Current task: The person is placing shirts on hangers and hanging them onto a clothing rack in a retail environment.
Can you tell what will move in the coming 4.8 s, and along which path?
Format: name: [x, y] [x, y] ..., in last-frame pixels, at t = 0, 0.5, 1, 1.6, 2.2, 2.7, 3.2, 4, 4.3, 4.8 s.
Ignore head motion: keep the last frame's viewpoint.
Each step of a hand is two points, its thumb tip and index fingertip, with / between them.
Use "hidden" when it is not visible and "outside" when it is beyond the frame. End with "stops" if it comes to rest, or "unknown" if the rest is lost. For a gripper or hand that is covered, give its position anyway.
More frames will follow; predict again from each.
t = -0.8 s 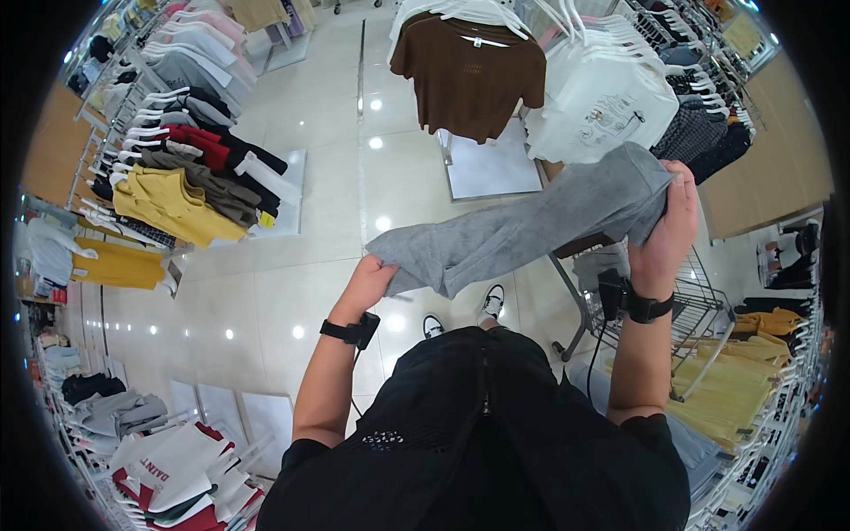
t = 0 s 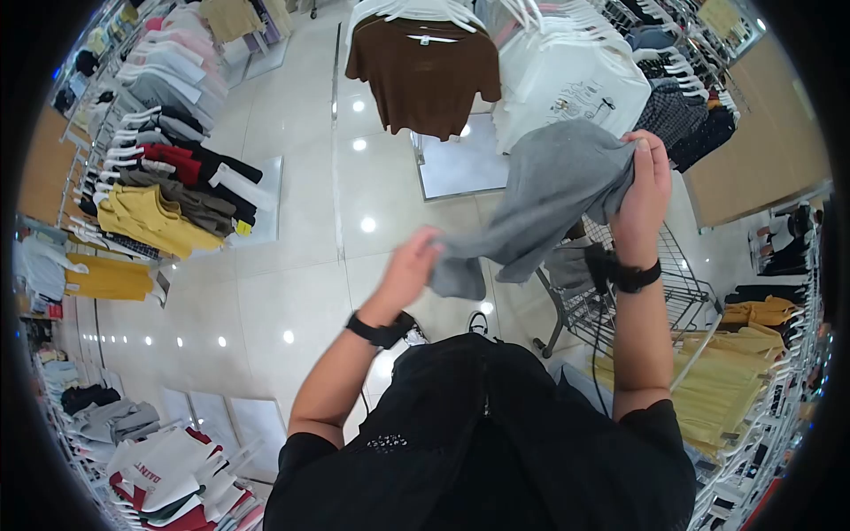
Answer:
gray shirt: [547, 199] [563, 196] [606, 178] [537, 170] [435, 149] [407, 84] [464, 45] [463, 39] [424, 52] [387, 71]
left hand: [439, 247]/[441, 243] [484, 133]/[496, 117] [477, 93]/[478, 80] [524, 136]/[524, 123] [381, 154]/[385, 139] [306, 107]/[313, 94] [440, 37]/[440, 29] [405, 65]/[410, 67] [366, 77]/[373, 82] [261, 93]/[274, 83]
right hand: [645, 137]/[630, 134] [623, 213]/[620, 186] [675, 162]/[678, 146] [572, 190]/[569, 149] [475, 94]/[475, 74] [515, 51]/[510, 38] [473, 9]/[464, 10] [508, 4]/outside [486, 10]/[487, 2] [493, 13]/[487, 9]

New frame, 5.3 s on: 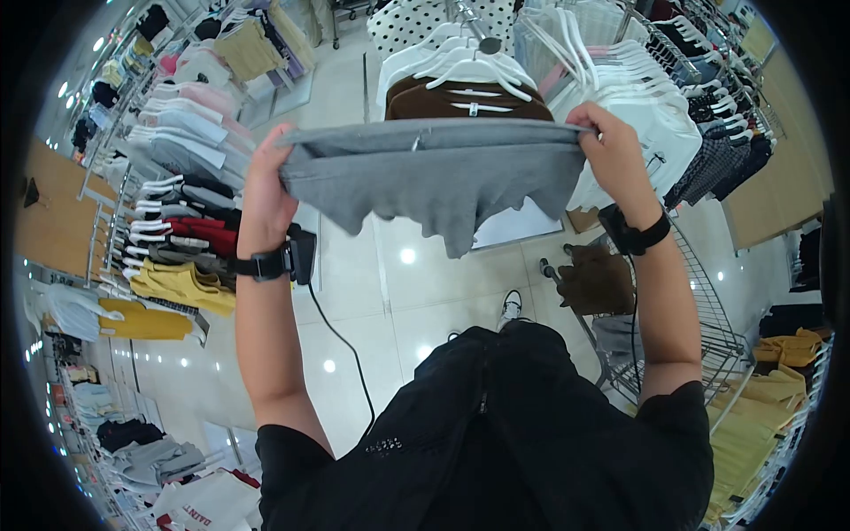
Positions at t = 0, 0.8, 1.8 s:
gray shirt: [436, 175] [508, 178] [511, 170]
white plastic hanger: [582, 48] [582, 48] [577, 26]
left hand: [290, 135]/[296, 125] [477, 157]/[486, 168] [485, 156]/[488, 168]
right hand: [587, 130]/[575, 119] [581, 93]/[581, 92] [584, 45]/[586, 44]

